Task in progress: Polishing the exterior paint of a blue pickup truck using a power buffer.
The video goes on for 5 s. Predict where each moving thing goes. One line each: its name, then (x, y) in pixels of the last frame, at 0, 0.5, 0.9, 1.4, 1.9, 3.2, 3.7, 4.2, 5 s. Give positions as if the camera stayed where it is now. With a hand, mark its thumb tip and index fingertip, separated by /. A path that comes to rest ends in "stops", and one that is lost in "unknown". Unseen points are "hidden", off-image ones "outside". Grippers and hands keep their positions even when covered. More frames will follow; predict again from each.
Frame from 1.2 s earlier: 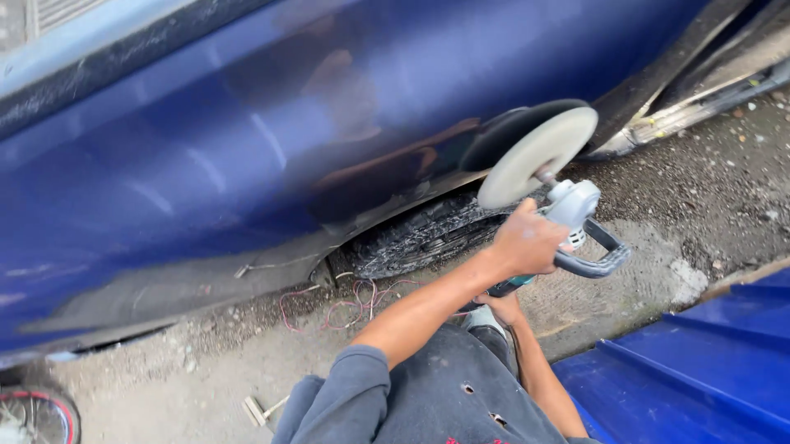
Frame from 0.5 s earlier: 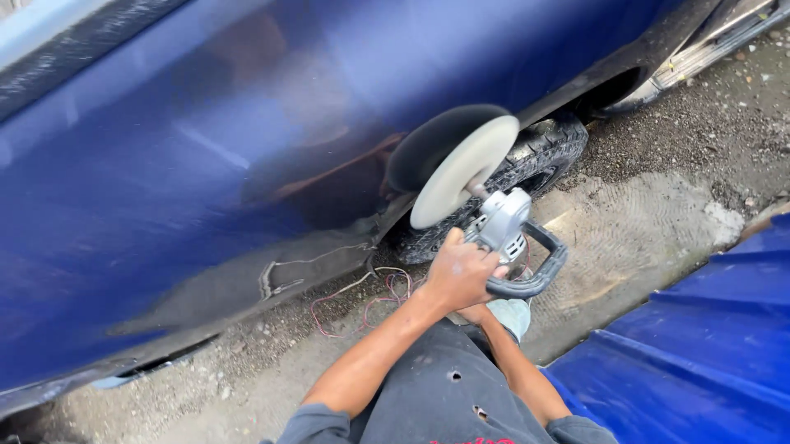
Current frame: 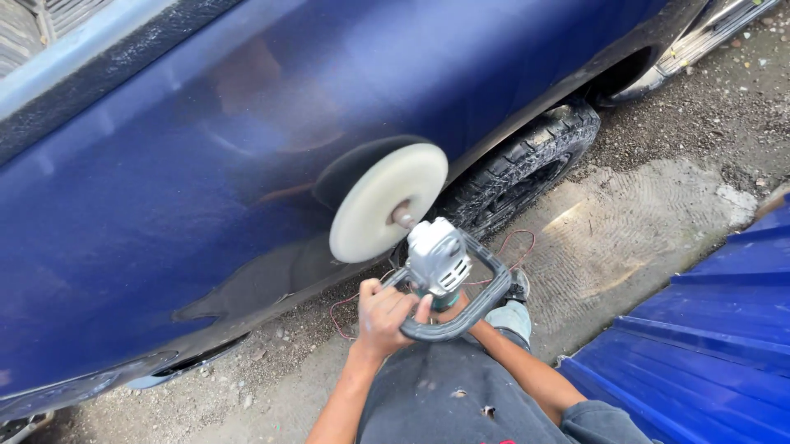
teal and silver power buffer with white pad: (434, 255) (388, 270) (468, 208) (370, 239) (264, 265) (378, 265) (380, 269) (265, 305) (190, 333)
left hand: (428, 298)/(417, 306) (359, 328)/(352, 335) (421, 272)/(405, 269) (304, 291)/(293, 293) (177, 314)/(171, 310) (331, 301)/(318, 284) (323, 313)/(314, 303) (192, 340)/(182, 340) (139, 368)/(132, 367)
right hand: (425, 311)/(427, 285) (423, 316)/(422, 299) (436, 299)/(442, 275) (384, 302)/(388, 282) (324, 305)/(328, 281) (367, 314)/(374, 291) (346, 323)/(356, 296) (290, 329)/(292, 313) (266, 338)/(264, 322)

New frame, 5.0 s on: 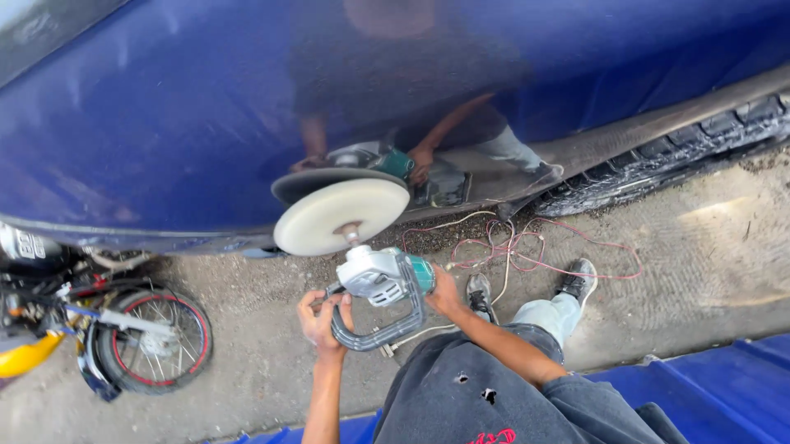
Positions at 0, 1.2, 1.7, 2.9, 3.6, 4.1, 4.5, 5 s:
teal and silver power buffer with white pad: (370, 274) (588, 238) (468, 282) (421, 209) (755, 42) (743, 26) (466, 126) (347, 189)
left hand: (347, 300)/(341, 298) (561, 286)/(565, 276) (431, 323)/(431, 316) (402, 255)/(388, 275) (760, 82)/(714, 124) (742, 93)/(687, 133) (433, 201)/(431, 228) (318, 245)/(323, 253)
right hand: (424, 290)/(423, 274) (501, 289)/(501, 273) (437, 308)/(431, 295) (500, 283)/(495, 253) (728, 240)/(728, 226) (723, 221)/(725, 199) (591, 243)/(595, 224) (507, 250)/(506, 226)

